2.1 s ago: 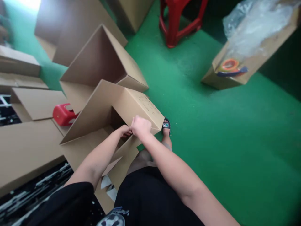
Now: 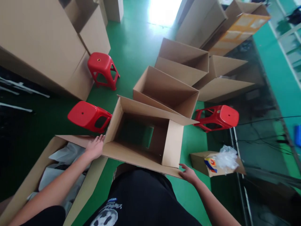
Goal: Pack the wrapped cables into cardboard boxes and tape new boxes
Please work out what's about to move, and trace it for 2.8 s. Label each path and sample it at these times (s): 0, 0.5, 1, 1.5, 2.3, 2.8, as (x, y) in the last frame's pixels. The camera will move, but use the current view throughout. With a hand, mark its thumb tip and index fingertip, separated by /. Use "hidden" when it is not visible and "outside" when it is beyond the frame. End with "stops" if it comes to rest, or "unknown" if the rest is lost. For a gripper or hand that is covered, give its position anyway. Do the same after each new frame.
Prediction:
left hand: (99, 146)/(103, 137) (118, 150)/(124, 141) (125, 153)/(126, 147) (163, 170)/(167, 163) (126, 168)/(128, 168) (136, 135)/(131, 132)
right hand: (180, 174)/(178, 166) (160, 161)/(158, 152) (175, 118)/(176, 115) (175, 124)/(178, 122) (176, 129)/(175, 127) (164, 145)/(165, 139)

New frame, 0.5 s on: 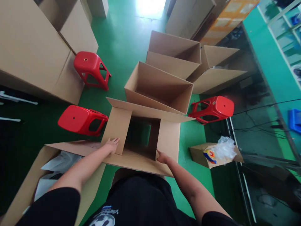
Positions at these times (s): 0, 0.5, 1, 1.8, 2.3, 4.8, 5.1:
large printed cardboard box: (142, 137) (142, 139) (141, 139) (141, 143) (141, 137) hidden hidden
left hand: (114, 154)/(120, 144) (121, 157)/(122, 150) (161, 170)/(166, 162) (123, 173)/(125, 172) (132, 136)/(126, 133) (270, 81)/(265, 84) (288, 46)/(281, 51)
right hand: (158, 161)/(157, 151) (171, 115)/(171, 111) (171, 121)/(174, 119) (172, 126)/(171, 124) (162, 144)/(163, 137) (276, 97)/(269, 95) (289, 86)/(283, 86)

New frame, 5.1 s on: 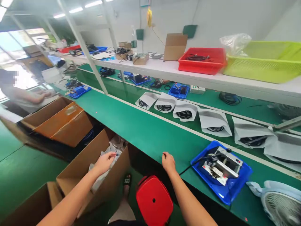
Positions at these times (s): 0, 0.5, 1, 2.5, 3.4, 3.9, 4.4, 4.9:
black cable in white wrap: (147, 100) (145, 98) (145, 99) (88, 133) (109, 151) (106, 148) stops
black cable in white wrap: (165, 104) (165, 104) (165, 104) (162, 104) (120, 159) (120, 158) (118, 157) hidden
left hand: (113, 158)/(117, 155) (141, 106)/(146, 100) (141, 105)/(143, 104) (96, 144)/(94, 145) (120, 154)/(120, 152) (97, 194)/(99, 192) (100, 185)/(102, 185) unknown
right hand: (164, 157)/(162, 155) (161, 147)/(165, 148) (161, 151)/(163, 152) (158, 104)/(163, 102) (124, 162)/(121, 161) (125, 162)/(124, 161) (122, 165)/(122, 164) (128, 140)/(127, 140)

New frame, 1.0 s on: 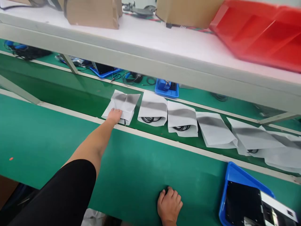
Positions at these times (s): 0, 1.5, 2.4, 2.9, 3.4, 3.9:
black cable in white wrap: (122, 107) outside (75, 215) (67, 215) stops
black cable in white wrap: (153, 109) (150, 112) outside (99, 212) (95, 212) hidden
left hand: (118, 117)/(121, 113) outside (98, 205)/(98, 197) outside outside unknown
right hand: (165, 193)/(167, 190) (145, 114)/(151, 108) outside (111, 220)/(108, 217) outside/(105, 223) (108, 213)/(105, 210)

